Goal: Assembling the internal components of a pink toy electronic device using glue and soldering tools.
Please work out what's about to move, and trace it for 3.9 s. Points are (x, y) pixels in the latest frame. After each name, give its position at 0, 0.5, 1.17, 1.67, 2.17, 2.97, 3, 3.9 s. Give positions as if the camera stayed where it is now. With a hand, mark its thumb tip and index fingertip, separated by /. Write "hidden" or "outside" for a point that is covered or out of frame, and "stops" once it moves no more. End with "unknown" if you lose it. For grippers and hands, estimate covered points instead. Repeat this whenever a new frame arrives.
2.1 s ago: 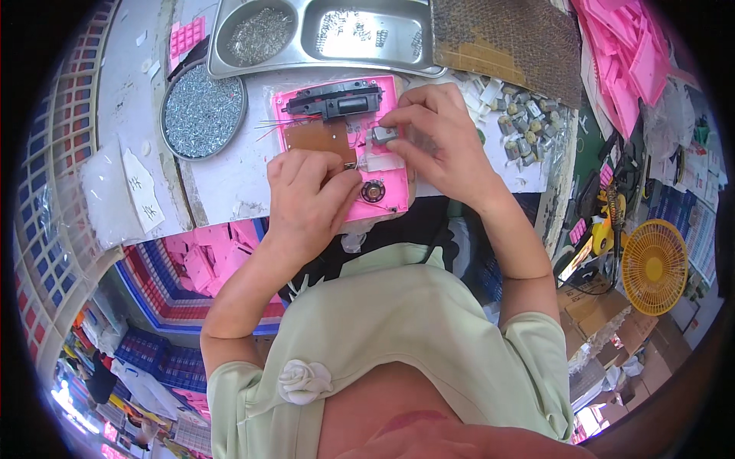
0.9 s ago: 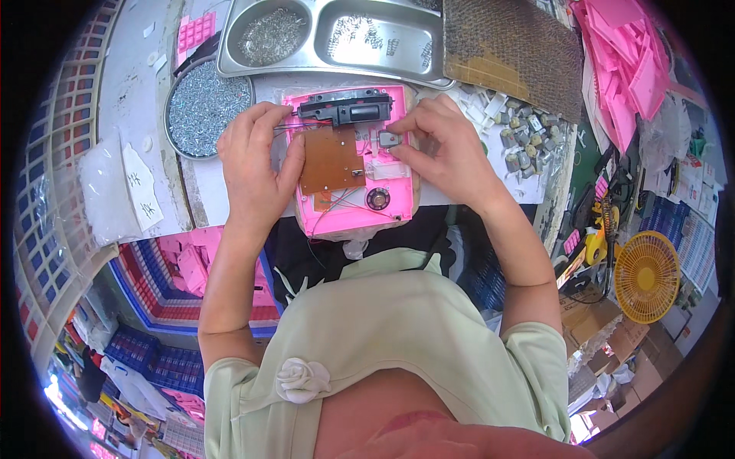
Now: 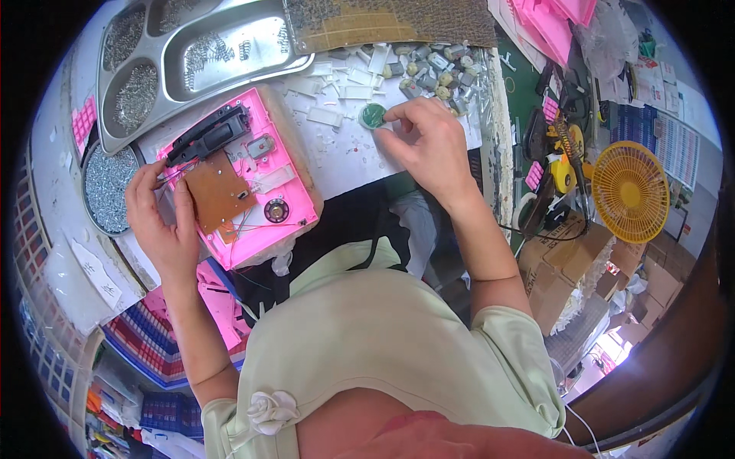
pink toy casing with circuit board: (238, 177) (240, 180) (253, 186) stops
left hand: (178, 180)/(162, 160) (179, 182)/(164, 162) (205, 203)/(196, 198) (206, 209)/(197, 202) (207, 215)/(202, 203) (240, 154)/(239, 127) (239, 153)/(241, 128) (231, 167)/(230, 159)
right hand: (383, 133)/(390, 122) (386, 135)/(388, 125) (217, 170)/(196, 168) (231, 172)/(213, 167) (217, 173)/(199, 173) (250, 147)/(245, 138) (251, 149)/(245, 140) (575, 191)/(567, 189)

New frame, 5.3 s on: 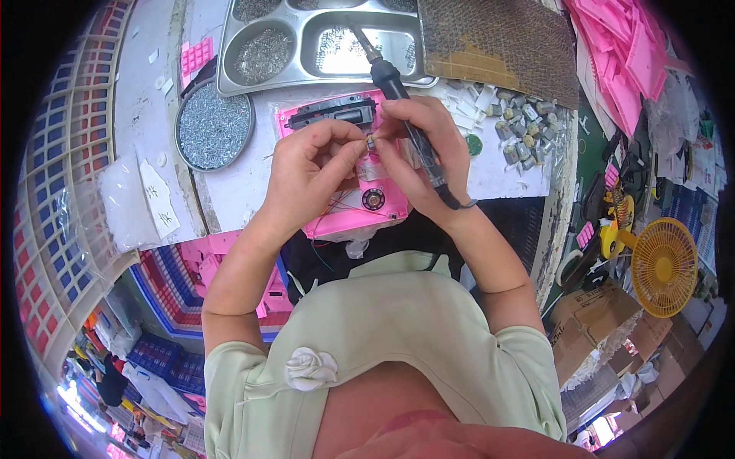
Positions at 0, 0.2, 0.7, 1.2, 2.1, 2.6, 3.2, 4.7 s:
black soldering iron: (408, 120) (409, 127) (483, 199) (471, 192) (471, 197) (477, 195) (477, 193) (463, 189)
right hand: (383, 141)/(384, 107) (380, 145)/(384, 114) (472, 200)/(473, 179) (456, 199)/(458, 180) (455, 203)/(458, 183) (461, 203)/(466, 182) (458, 203)/(463, 183) (451, 199)/(451, 179)

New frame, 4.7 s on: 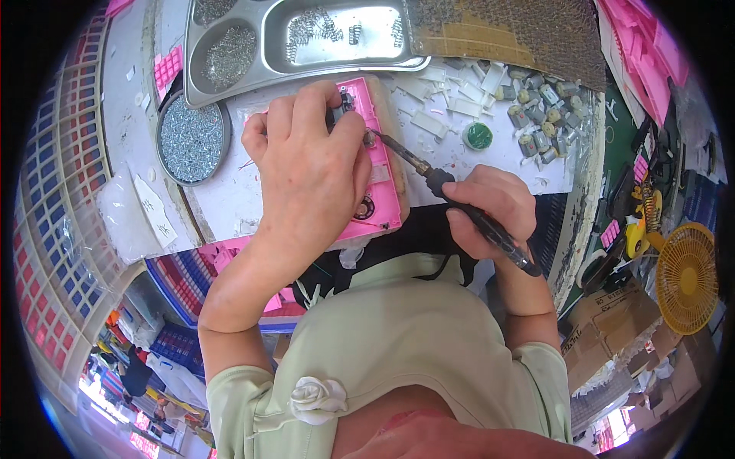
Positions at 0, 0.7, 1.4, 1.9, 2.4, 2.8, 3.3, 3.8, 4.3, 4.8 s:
pink toy casing with circuit board: (342, 163) (342, 162) (327, 163) (333, 169) stops
black soldering iron: (462, 201) (467, 201) (480, 192) (392, 117) (344, 108) (356, 151) (429, 196) (412, 198) stops
left hand: (355, 151)/(353, 134) (354, 147)/(350, 134) (271, 176)/(251, 149) (308, 139)/(308, 129) (308, 148)/(311, 140) (311, 146)/(298, 144) stops
right hand: (453, 205)/(451, 183) (453, 204)/(454, 185) (470, 195)/(473, 172) (361, 145)/(349, 89) (325, 135)/(296, 84) (345, 174)/(324, 143) (411, 186)/(409, 167) (398, 187)/(387, 173) (402, 194)/(387, 184) (399, 188)/(385, 179)

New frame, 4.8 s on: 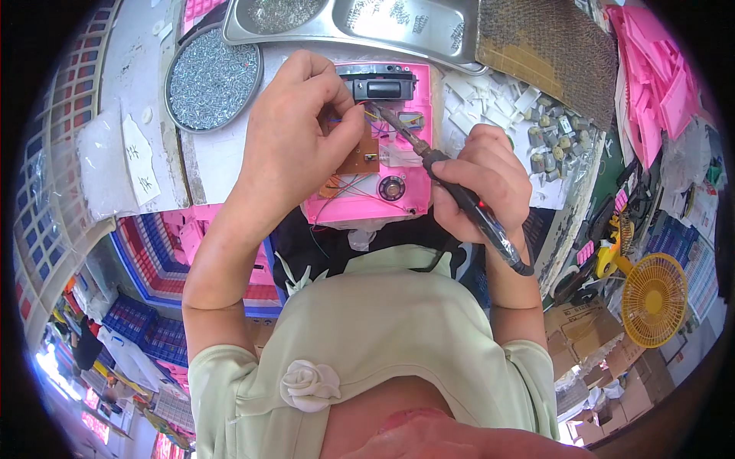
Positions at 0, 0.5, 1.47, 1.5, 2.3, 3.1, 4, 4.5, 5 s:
black soldering iron: (455, 188) (460, 182) (460, 181) (460, 182) (461, 173) (502, 193) (431, 148) (491, 232) (479, 230)
left hand: (353, 111)/(338, 110) (353, 111)/(338, 110) (354, 111)/(338, 109) (353, 111)/(338, 110) (357, 107)/(342, 106) (358, 117)/(341, 102) (387, 151)/(389, 140) (376, 177)/(378, 169) (371, 177)/(379, 166)
right hand: (437, 177)/(439, 164) (434, 176)/(447, 153) (442, 171)/(446, 152) (442, 171)/(445, 150) (435, 166)/(445, 145) (484, 185)/(501, 167) (410, 156)/(417, 121) (474, 229)/(479, 213) (460, 224)/(459, 209)

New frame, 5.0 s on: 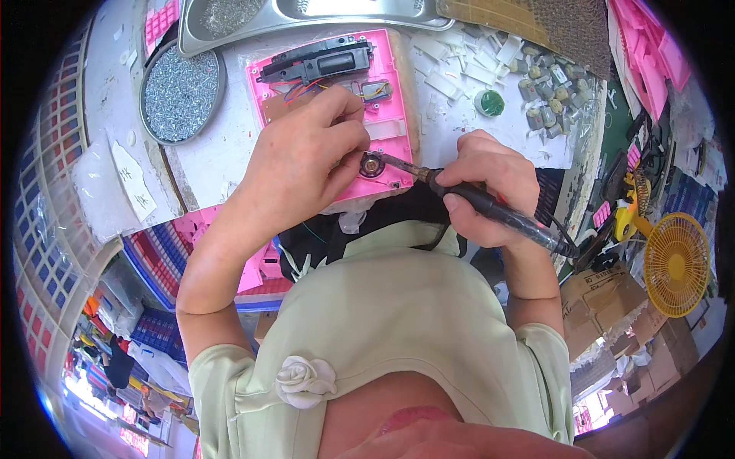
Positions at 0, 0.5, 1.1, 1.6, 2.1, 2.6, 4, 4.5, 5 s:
pink toy casing with circuit board: (335, 116) (335, 116) (335, 116) (335, 116) (335, 116) (335, 116) (335, 116) (368, 114) (359, 116)
black soldering iron: (471, 197) (477, 195) (484, 193) (488, 194) (401, 179) (474, 170) (476, 208) (641, 289) (636, 222)
left hand: (349, 156)/(354, 144) (348, 156)/(355, 143) (348, 160)/(359, 144) (341, 164)/(356, 146) (344, 165)/(356, 145) (352, 157)/(361, 144) (349, 152)/(355, 145) (340, 143)/(345, 135) (335, 156)/(347, 135)
right hand: (452, 193)/(444, 176) (460, 195)/(460, 176) (466, 194)/(466, 175) (468, 194)/(471, 172) (380, 194)/(381, 156) (452, 184)/(459, 147) (466, 205)/(450, 185) (640, 283)/(645, 279) (634, 234)/(632, 223)

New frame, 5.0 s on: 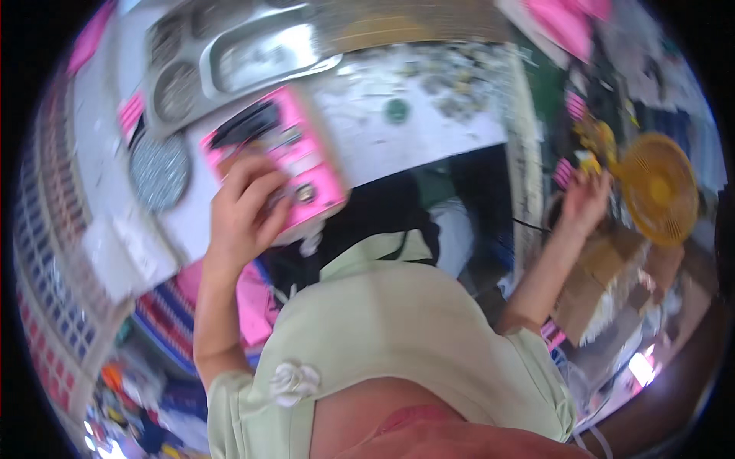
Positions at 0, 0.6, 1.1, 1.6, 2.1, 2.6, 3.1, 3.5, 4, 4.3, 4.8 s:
pink plastic cover: hidden hidden hidden hidden hidden hidden hidden hidden outside outside (592, 12)
left hand: (281, 197)/(282, 178) (284, 207)/(287, 185) (285, 170)/(281, 145) (285, 167)/(284, 143) (293, 166)/(293, 146) (294, 165)/(295, 143) (298, 166)/(305, 132) (286, 171)/(284, 145) (272, 151)/(271, 139) (286, 146)/(290, 130) (280, 168)/(283, 147)
right hand: (604, 174)/(597, 164) (328, 153)/(327, 145) (300, 137)/(318, 125) (296, 137)/(316, 124) (313, 128)/(327, 122) (322, 121)/(330, 121) (322, 142)/(320, 131) (305, 131)/(314, 125) outside outside (605, 55)/(591, 43)

